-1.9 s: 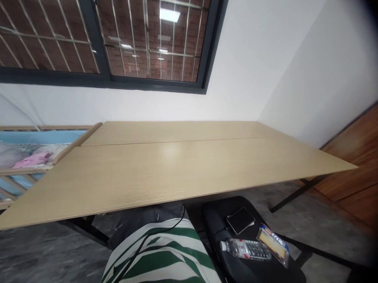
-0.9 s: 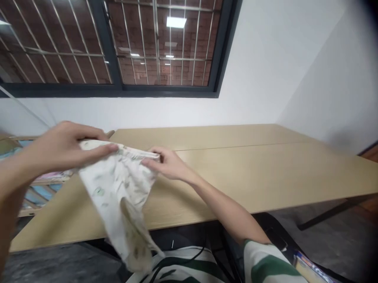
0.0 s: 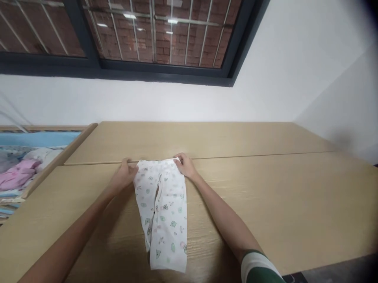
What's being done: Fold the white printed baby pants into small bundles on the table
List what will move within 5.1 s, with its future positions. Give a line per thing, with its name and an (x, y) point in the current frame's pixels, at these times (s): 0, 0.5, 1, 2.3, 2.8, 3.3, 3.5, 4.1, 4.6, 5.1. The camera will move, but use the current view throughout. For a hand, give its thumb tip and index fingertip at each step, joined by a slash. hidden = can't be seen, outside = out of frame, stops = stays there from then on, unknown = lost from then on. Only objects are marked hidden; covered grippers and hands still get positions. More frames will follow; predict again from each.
white printed baby pants: (164, 208) (166, 208) (157, 209) (154, 208) (155, 206) (136, 205) (139, 209) (134, 200) (140, 208) (155, 203)
left hand: (138, 166)/(133, 160) (152, 202)/(147, 202) (133, 217)/(129, 211) (205, 267)/(192, 251) (191, 249)/(186, 243) (149, 245)/(144, 262) (118, 248)/(115, 270) (122, 270)/(131, 261) (125, 266)/(137, 250) (136, 249)/(153, 239)
right hand: (176, 159)/(176, 158) (176, 159)/(176, 158) (177, 158)/(176, 158) (177, 158)/(178, 155) (177, 161)/(178, 155) (153, 149)/(156, 145) (142, 159)/(140, 154) (87, 259)/(75, 235) (136, 177)/(135, 165) (152, 167)/(149, 158)

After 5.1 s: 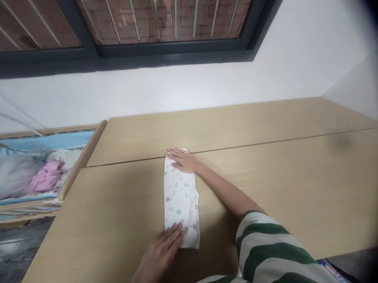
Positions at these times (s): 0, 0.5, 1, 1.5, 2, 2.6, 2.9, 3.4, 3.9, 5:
white printed baby pants: (181, 200) (182, 200) (186, 200) (186, 192) (184, 181) (181, 179) (180, 180) (181, 170) (181, 169) (183, 165)
left hand: (171, 244)/(185, 234) (167, 240)/(177, 227) (174, 248)/(183, 243) (178, 225)/(176, 209) (174, 175)/(169, 164) (194, 213)/(189, 198) (185, 203)/(187, 196) (177, 182)/(178, 183) (174, 172)/(171, 175) (181, 178)/(180, 160)
right hand: (171, 164)/(166, 154) (176, 158)/(170, 153) (199, 194)/(194, 186) (195, 218)/(190, 216) (182, 158)/(182, 152) (177, 187)/(167, 174) (180, 168)/(174, 155) (193, 197)/(186, 181) (189, 166)/(188, 162) (191, 174)/(187, 159)

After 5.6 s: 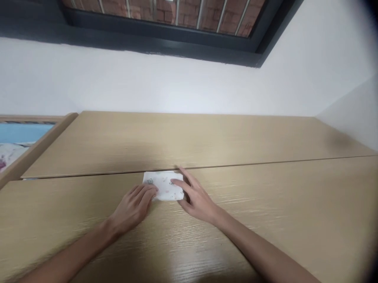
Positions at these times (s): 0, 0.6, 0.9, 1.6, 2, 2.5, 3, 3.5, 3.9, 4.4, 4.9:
white printed baby pants: (164, 186) (168, 195) (159, 189) (163, 189) (166, 193) stops
left hand: (150, 194)/(157, 193) (161, 205)/(163, 193) (171, 233)/(176, 218) (162, 226)/(174, 212) (156, 195)/(149, 201) (156, 195)/(149, 201) (156, 196)/(149, 202) (156, 196)/(150, 202) (156, 196)/(150, 202) (157, 195)/(151, 194) (163, 213)/(161, 199)
right hand: (181, 195)/(172, 181) (165, 176)/(169, 170) (161, 205)/(149, 188) (169, 186)/(165, 165) (177, 174)/(179, 182) (175, 177)/(177, 183) stops

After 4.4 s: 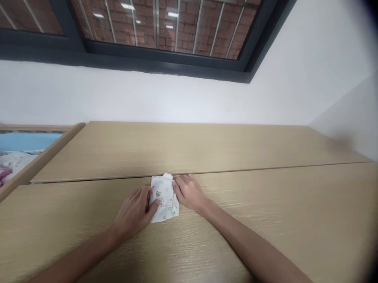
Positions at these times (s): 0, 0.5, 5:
white printed baby pants: (164, 198) (165, 198) outside
left hand: (157, 199)/(151, 198) (163, 216)/(161, 202) (89, 189)/(80, 197)
right hand: (174, 182)/(176, 188) (174, 182)/(176, 188) (139, 198)/(140, 194)

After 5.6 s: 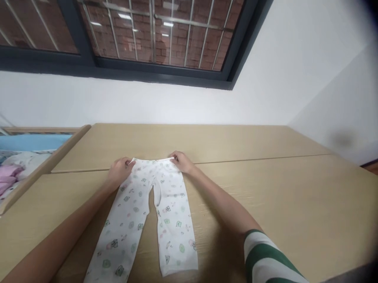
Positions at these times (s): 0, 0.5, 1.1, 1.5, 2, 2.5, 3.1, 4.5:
white printed baby pants: (151, 211) (156, 193) (159, 184) (158, 185) (157, 186) (157, 187) (157, 186) (145, 180)
left hand: (135, 161)/(132, 164) (141, 151)/(139, 155) (142, 146)/(140, 150) (142, 147)/(141, 151) (141, 148)/(140, 150) (141, 148)/(140, 151) (141, 148)/(140, 151) (158, 200)/(151, 212)
right hand: (172, 159)/(170, 158) (176, 149)/(174, 150) (177, 145)/(176, 146) (178, 145)/(176, 146) (178, 146)/(177, 146) (178, 146)/(177, 146) (178, 146)/(177, 146) (163, 138)/(162, 135)

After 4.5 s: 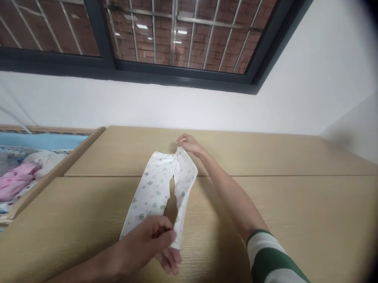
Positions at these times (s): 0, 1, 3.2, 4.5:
white printed baby pants: (161, 195) (149, 194) (175, 205) (174, 180)
left hand: (181, 230)/(170, 243) (145, 270)/(144, 248) unknown
right hand: (179, 145)/(178, 142) (120, 249)/(107, 230) (185, 248)/(182, 242) (161, 203)/(149, 186)

